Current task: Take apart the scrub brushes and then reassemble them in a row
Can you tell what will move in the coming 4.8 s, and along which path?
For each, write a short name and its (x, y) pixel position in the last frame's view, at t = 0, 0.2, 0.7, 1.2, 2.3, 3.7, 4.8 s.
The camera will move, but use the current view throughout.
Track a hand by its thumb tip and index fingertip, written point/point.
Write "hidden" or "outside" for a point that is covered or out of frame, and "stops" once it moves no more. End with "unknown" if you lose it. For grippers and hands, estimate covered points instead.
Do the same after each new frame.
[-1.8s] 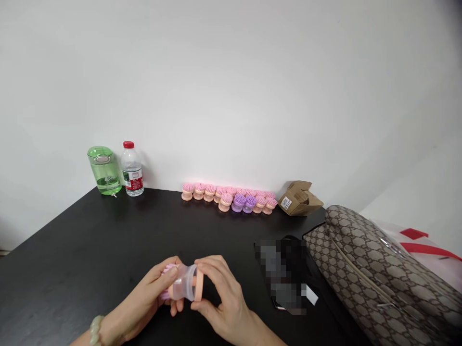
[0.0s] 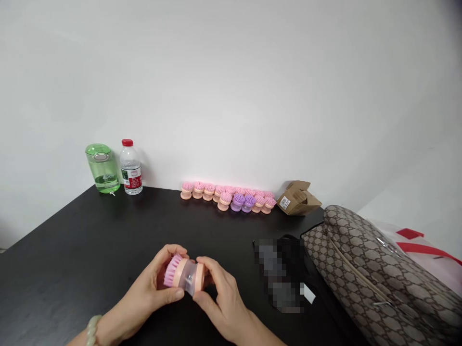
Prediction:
left hand: (185, 287)/(186, 256) (180, 264)/(190, 263) (185, 279)/(185, 265) (188, 298)/(189, 271) (188, 291)/(188, 267) (181, 275)/(185, 252) (190, 288)/(188, 269)
right hand: (195, 296)/(196, 262) (197, 293)/(197, 263) (196, 295)/(195, 261) (198, 286)/(196, 265) (199, 289)/(198, 263) (200, 289)/(200, 263) (202, 283)/(200, 265)

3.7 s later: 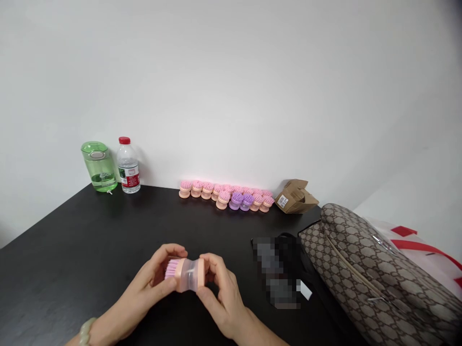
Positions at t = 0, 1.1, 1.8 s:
left hand: (180, 274)/(184, 251) (189, 287)/(187, 268) (186, 279)/(187, 264)

